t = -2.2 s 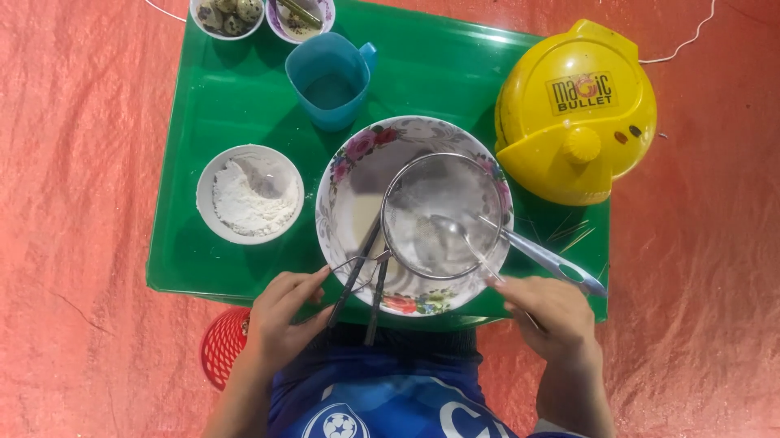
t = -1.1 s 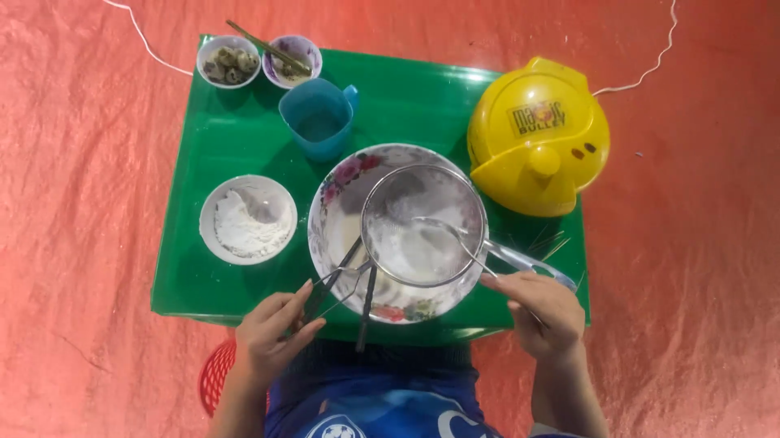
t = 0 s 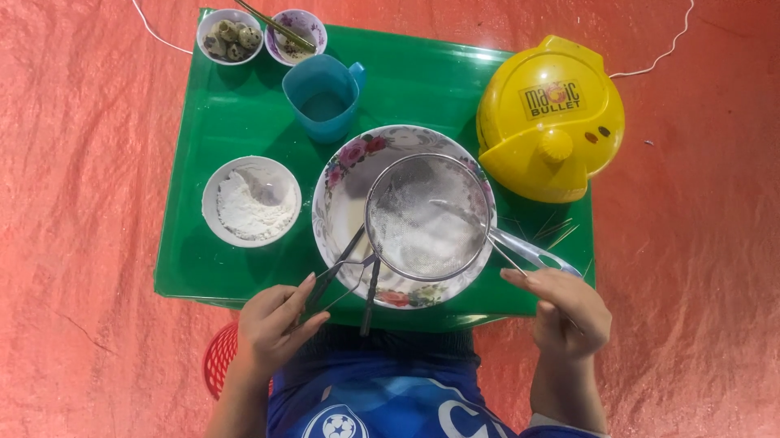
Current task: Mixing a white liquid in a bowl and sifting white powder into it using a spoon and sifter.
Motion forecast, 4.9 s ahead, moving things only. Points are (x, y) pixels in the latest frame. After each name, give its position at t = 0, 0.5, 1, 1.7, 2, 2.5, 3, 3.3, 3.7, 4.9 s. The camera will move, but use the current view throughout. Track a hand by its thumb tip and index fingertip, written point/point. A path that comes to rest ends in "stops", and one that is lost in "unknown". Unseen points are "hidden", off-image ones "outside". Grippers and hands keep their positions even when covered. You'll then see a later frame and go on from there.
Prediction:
metal mesh sifter with wire handle: (428, 218) (426, 226) (313, 177) (234, 178) (240, 184) stops
metal spoon: (486, 236) (475, 233) (335, 231) (255, 219) stops
long-handled metal ladle: (505, 238) (505, 238) (505, 238) (505, 238) (481, 221) (476, 232) (454, 255) (430, 260) (427, 258) (507, 237)
left hand: (326, 312)/(311, 277) (313, 327)/(294, 288) (236, 310)/(207, 282) (199, 308)/(169, 283) (202, 308)/(172, 291) (217, 301)/(173, 286) (208, 298)/(158, 274) (217, 299)/(155, 275) (221, 303)/(138, 272) (348, 292)/(331, 236)
right hand: (544, 300)/(528, 279) (549, 286)/(530, 267) (489, 316)/(487, 267) (578, 304)/(553, 282) (587, 304)/(559, 281) (635, 321)/(602, 313) (592, 279)/(576, 281) (501, 328)/(494, 293) (434, 358)/(420, 324) (563, 291)/(552, 254)

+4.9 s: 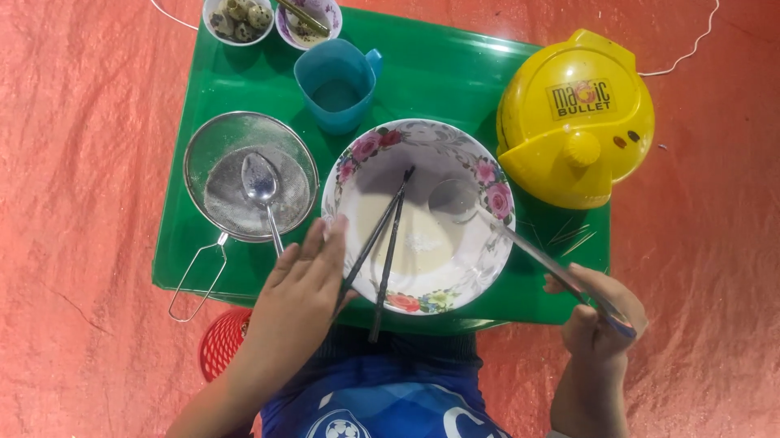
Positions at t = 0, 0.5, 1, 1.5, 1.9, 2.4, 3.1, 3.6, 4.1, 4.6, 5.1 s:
long-handled metal ladle: (526, 246) (523, 253) (515, 257) (517, 258) (516, 257) (514, 248) (514, 247) (537, 288) (532, 296) (524, 293) (495, 265)
pair of black chopsticks: (380, 247) (386, 242) (413, 250) (423, 249) (425, 245) (367, 273) (341, 294) (339, 287) (337, 287) (337, 288) (350, 282)
left hand: (357, 294)/(343, 235) (371, 314)/(395, 259) (376, 322)/(380, 321) (424, 313)/(409, 324) (434, 318)/(468, 302) (387, 323)/(379, 293) (329, 325)/(336, 304) (330, 314)/(335, 298) (326, 312)/(331, 295) (328, 313)/(333, 295) (343, 302)/(347, 285)
right hand: (586, 308)/(574, 267) (549, 282)/(543, 269) (538, 294)/(536, 281) (540, 291)/(537, 280) (541, 283)/(537, 272) (541, 274)/(537, 250) (559, 270)/(546, 262) (615, 355)/(593, 339) (597, 351)/(574, 336) (582, 352)/(567, 334) (525, 295)/(514, 288)

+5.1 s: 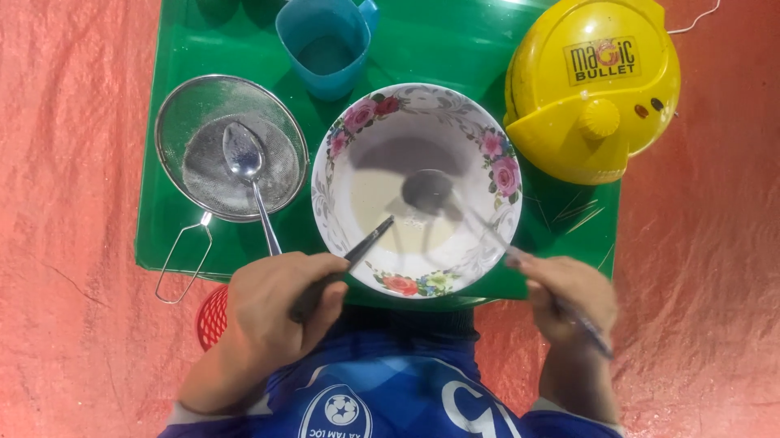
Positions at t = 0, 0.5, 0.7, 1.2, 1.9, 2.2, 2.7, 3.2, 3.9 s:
long-handled metal ladle: (500, 243) (503, 240) (501, 220) (484, 248) (470, 231) (424, 245) (503, 247) (500, 263) (503, 248)
pair of black chopsticks: (346, 264) (362, 281) (374, 293) (397, 300) (387, 296) (393, 299) stops
left hand: (339, 287)/(343, 268) (349, 307)/(357, 289) (365, 319)/(370, 301) (401, 349)/(395, 319) (388, 328)/(388, 313) (395, 328)/(392, 315) (397, 328)/(392, 320) (393, 332)/(383, 325) (399, 334)/(385, 327)
right hand: (532, 275)/(520, 268) (543, 249)/(523, 248) (526, 242)/(516, 247) (524, 257)/(506, 255) (494, 262)/(484, 244) (467, 306)/(439, 292) (493, 294)/(497, 273) (502, 305)/(500, 278) (506, 291)/(498, 271)

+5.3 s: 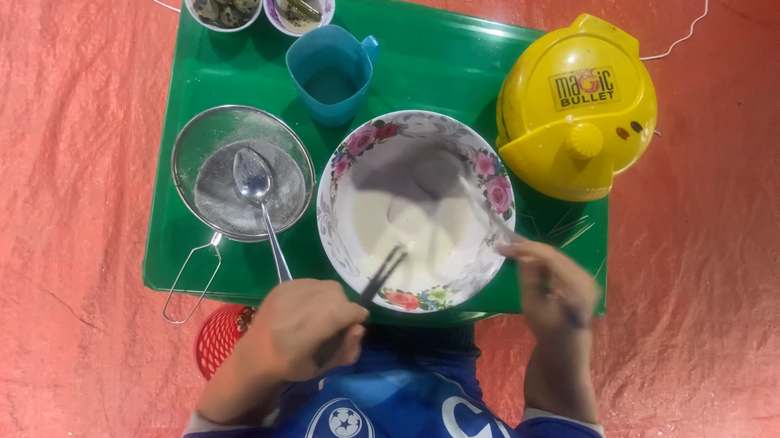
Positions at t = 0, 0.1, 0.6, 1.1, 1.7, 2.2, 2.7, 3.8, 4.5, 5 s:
long-handled metal ladle: (500, 226) (473, 235) (492, 254) (500, 238) (503, 238) (501, 240) (501, 235) (495, 228) (508, 246) (505, 268)
pair of black chopsticks: (364, 302) (374, 308) (364, 305) (335, 300) (338, 296) (339, 297) (336, 294) (334, 295) (335, 293) (343, 282)
left hand: (359, 326)/(363, 318) (373, 336)/(373, 324) (355, 332)/(359, 323) (324, 321)/(330, 314) (332, 314)/(335, 308) (331, 315)/(334, 309) (328, 312)/(331, 307) (327, 312)/(332, 307) (327, 311)/(333, 305) (340, 294)/(350, 294)
right hand: (527, 255)/(508, 253) (497, 265)/(485, 256) (543, 260)/(519, 267) (526, 284)/(511, 272) (517, 286)/(506, 272) (518, 297)/(507, 280) (509, 291)/(500, 277) (501, 281)/(493, 270) (546, 279)/(526, 275) (545, 269)/(524, 274)

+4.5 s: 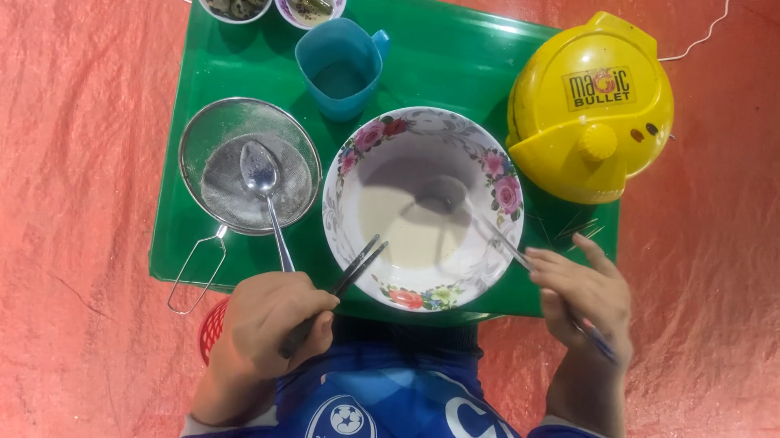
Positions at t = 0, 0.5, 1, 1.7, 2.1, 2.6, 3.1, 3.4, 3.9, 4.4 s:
long-handled metal ladle: (513, 249) (509, 271) (528, 269) (534, 281) (536, 278) (533, 273) (512, 268) (511, 263) (503, 253) (501, 239)
pair of black chopsticks: (335, 292) (344, 281) (349, 282) (354, 291) (358, 293) stops
left hand: (327, 310)/(333, 304) (340, 294)/(350, 293) (333, 301)/(340, 294) (344, 309)/(351, 303) (348, 311)/(353, 304) stops
right hand: (551, 284)/(530, 279) (550, 274)/(529, 278) (595, 295)/(561, 290) (604, 355)/(582, 336) (601, 365)/(583, 333) (590, 359)/(575, 328) (542, 328)/(532, 304) (535, 314)/(524, 293) (510, 304)/(514, 288) (509, 299)/(513, 280)

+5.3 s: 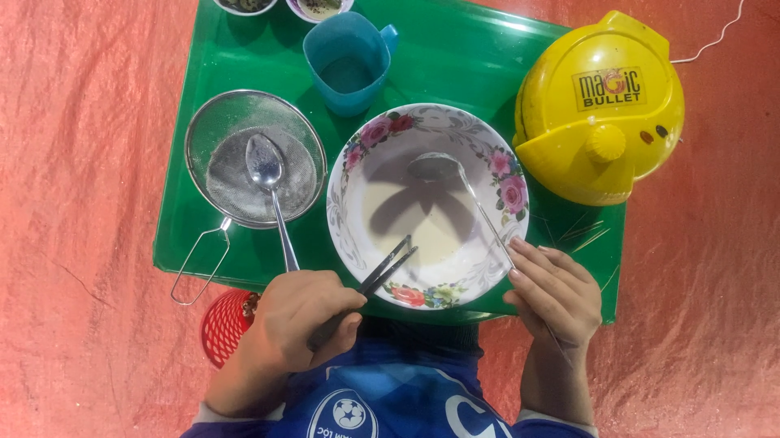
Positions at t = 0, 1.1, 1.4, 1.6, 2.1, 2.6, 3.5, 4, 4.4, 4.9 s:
long-handled metal ladle: (498, 238) (492, 224) (447, 243) (444, 226) (489, 233) (501, 237) (507, 253) (545, 257) (464, 220) (461, 232)
pair of black chopsticks: (364, 291) (391, 304) (393, 300) (399, 298) (379, 298) (367, 299) (333, 266) (343, 272) (383, 302) (370, 307)
left hand: (356, 313)/(360, 304) (381, 334)/(386, 324) (384, 333)/(389, 320) (391, 329)/(393, 319) (370, 330)/(374, 314) (351, 327)/(358, 314) (325, 294)/(330, 282) (335, 292)/(340, 283) (375, 330)/(376, 322) (358, 334)/(365, 324)
right hand: (505, 295)/(510, 275) (515, 261)/(507, 249) (475, 291)/(469, 277) (454, 302)/(440, 275) (493, 295)/(490, 272) (513, 286)/(518, 260) (511, 305)/(514, 287) (615, 253)/(599, 234) (499, 252)/(486, 237) (520, 258)/(500, 266)

